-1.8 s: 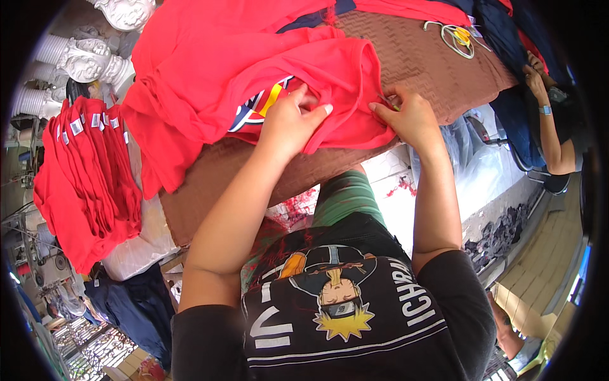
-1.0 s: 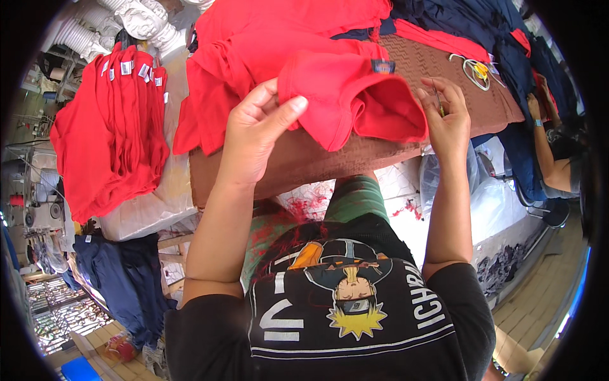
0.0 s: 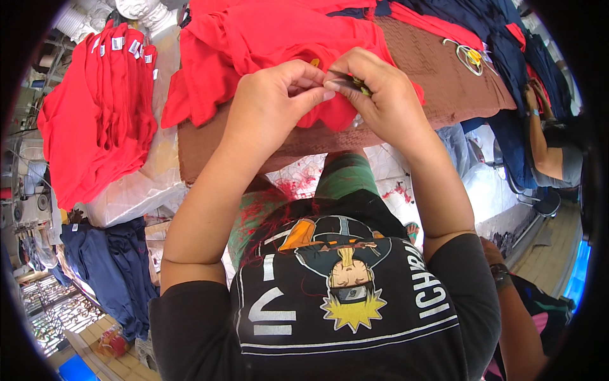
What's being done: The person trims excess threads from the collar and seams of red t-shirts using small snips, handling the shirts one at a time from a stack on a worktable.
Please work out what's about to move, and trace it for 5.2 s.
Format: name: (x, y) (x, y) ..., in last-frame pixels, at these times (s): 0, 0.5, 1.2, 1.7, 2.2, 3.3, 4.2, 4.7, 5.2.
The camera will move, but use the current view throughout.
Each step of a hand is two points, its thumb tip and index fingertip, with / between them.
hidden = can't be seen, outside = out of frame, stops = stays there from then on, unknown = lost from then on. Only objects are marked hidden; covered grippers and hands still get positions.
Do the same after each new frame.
red t-shirt with chest logo: (290, 52) (316, 49) (290, 50) (303, 63) (306, 59) outside outside outside hidden
thread snips with white cord: (356, 84) (355, 81) (355, 86) (447, 71) stops
left hand: (325, 92)/(320, 79) (313, 84)/(314, 83) (319, 80)/(324, 82) (260, 133)/(238, 122) (286, 114)/(277, 112) unknown
right hand: (335, 86)/(335, 69) (345, 90)/(344, 71) (344, 90)/(342, 80) (402, 48)/(401, 41) (414, 80)/(423, 83) unknown

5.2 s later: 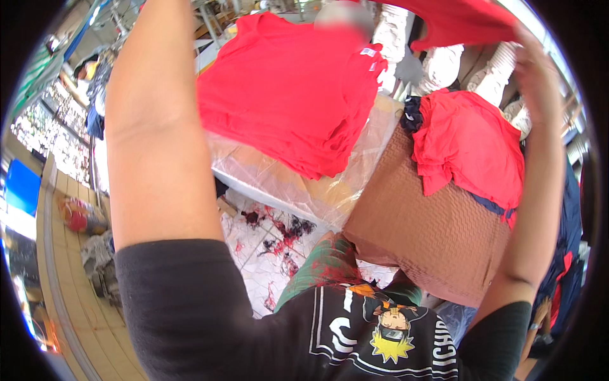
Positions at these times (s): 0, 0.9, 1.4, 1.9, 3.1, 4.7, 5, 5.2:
red t-shirt with chest logo: (462, 21) (314, 84) stops
red t-shirt: (468, 143) (482, 153) (533, 198) (482, 235) (454, 235) (520, 182) (501, 94) (478, 229)
thread snips with white cord: (513, 278) (513, 278) (507, 277) (503, 279) (508, 279) hidden (558, 277) (510, 301)
left hand: outside (422, 103)/(413, 98) (463, 148)/(467, 140) (438, 208)/(439, 182) (439, 176)/(439, 176) outside (453, 69)/(470, 57) (406, 179)/(438, 171)

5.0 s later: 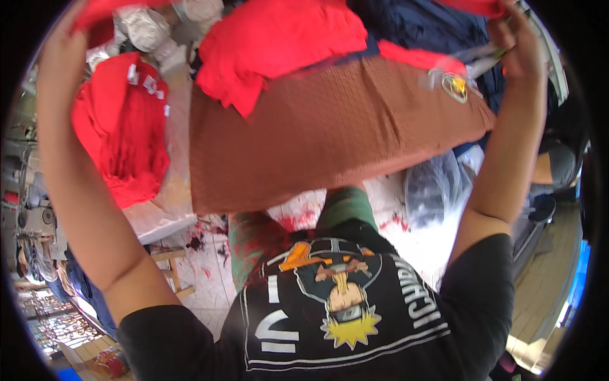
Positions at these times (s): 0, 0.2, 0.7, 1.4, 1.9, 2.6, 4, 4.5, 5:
red t-shirt: (128, 8) (309, 98) (307, 122) (304, 126) (285, 143) (281, 143) (279, 145) (287, 139) (284, 137)
thread snips with white cord: (490, 61) (445, 132) (442, 146) (430, 130) (359, 154) (327, 122) (325, 114) (315, 142) (306, 140)
left hand: (94, 53)/(108, 18) (181, 138)/(201, 100) (343, 162)/(346, 141) (382, 137)/(381, 122) (241, 145)/(241, 130) (266, 178)/(263, 178) (247, 189)/(248, 184) (287, 139)/(287, 134) (284, 149)/(284, 149)
right hand: (494, 24)/(484, 18) (444, 98)/(442, 100) (432, 148)/(435, 143) (417, 126)/(418, 116) (357, 165)/(355, 147) (319, 131)/(319, 118) (318, 118)/(316, 108) (310, 144)/(308, 137) (305, 141)/(303, 136)

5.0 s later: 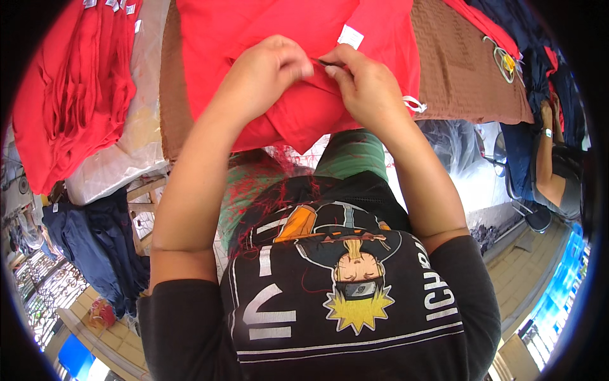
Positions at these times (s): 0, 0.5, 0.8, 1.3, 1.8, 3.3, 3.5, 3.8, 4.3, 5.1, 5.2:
red t-shirt: (304, 57) (309, 37) (321, 32) (333, 43) (327, 47) (317, 58) (315, 59) (309, 62) (310, 54) (305, 48) (298, 47)
thread snips with white cord: (335, 66) (384, 92) (446, 60) (516, 63) (449, 39) (367, 107) (369, 107) (374, 92) (331, 90) (330, 104) (332, 98)
left hand: (304, 74)/(302, 73) (305, 59)/(310, 41) (310, 16)/(314, 24) (302, 24)/outside (222, 30)/(210, 25) (293, 94)/(287, 83) (294, 94)/(289, 83) (225, 143)/(214, 136) (295, 98)/(291, 87) (222, 138)/(218, 125) (266, 128)/(263, 107)
right hand: (334, 67)/(331, 60) (374, 87)/(374, 78) (423, 48)/(417, 50) (498, 65)/(494, 45) (436, 32)/(447, 31) (359, 113)/(354, 99) (360, 113)/(356, 99) (358, 100)/(360, 81) (318, 96)/(316, 87) (319, 109)/(318, 92) (323, 108)/(321, 92)

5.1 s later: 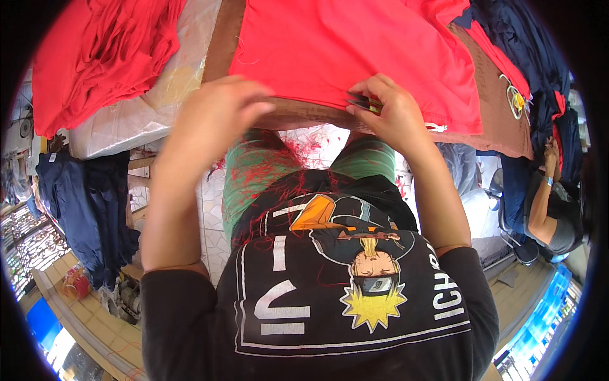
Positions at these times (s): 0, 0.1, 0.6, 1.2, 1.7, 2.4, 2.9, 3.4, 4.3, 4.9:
red t-shirt: (352, 50) (349, 46) (364, 52) (368, 51) (374, 47) (373, 45) (366, 45) stops
thread snips with white cord: (366, 104) (369, 99) (434, 107) (397, 79) (365, 72) (359, 73) (354, 64) (357, 69) (355, 77) (334, 70)
left hand: (264, 111)/(260, 99) (309, 111)/(309, 91) (265, 104)/(276, 94) (229, 136)/(225, 131) (332, 80)/(332, 67) (307, 35)/(312, 38) (271, 79)/(260, 73) (229, 98)/(223, 91) (189, 158)/(185, 156) (264, 64)/(263, 45)
right hand: (356, 106)/(358, 91) (359, 106)/(360, 92) (434, 101)/(433, 91) (382, 77)/(387, 69) (353, 73)/(352, 66) (350, 76)/(350, 65) (343, 68)/(346, 54) (343, 73)/(347, 58) (341, 81)/(343, 65) (322, 76)/(324, 59)

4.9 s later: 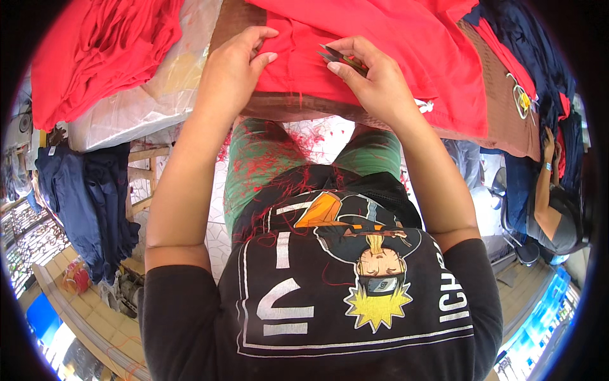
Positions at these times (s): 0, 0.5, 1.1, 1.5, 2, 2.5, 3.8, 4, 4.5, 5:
thread snips with white cord: (344, 61) (335, 76) (326, 78) (322, 79) (324, 70) (323, 77) (316, 77) (317, 82) (299, 85) (350, 86)
left hand: (272, 53)/(272, 33) (294, 90)/(283, 82) (296, 86)/(290, 72) (288, 71)/(281, 71) (286, 98)/(277, 93) (285, 77)/(278, 73) (281, 88)/(275, 78) (280, 89)/(277, 78) (261, 105)/(256, 100) (302, 101)/(298, 70)
right hand: (332, 67)/(334, 49) (321, 79)/(321, 70) (316, 83)/(314, 75) (315, 84)/(313, 75) (315, 76)/(312, 66) (314, 83)/(311, 76) (310, 83)/(307, 72) (312, 88)/(308, 78) (307, 87)/(303, 70) (346, 91)/(339, 76)

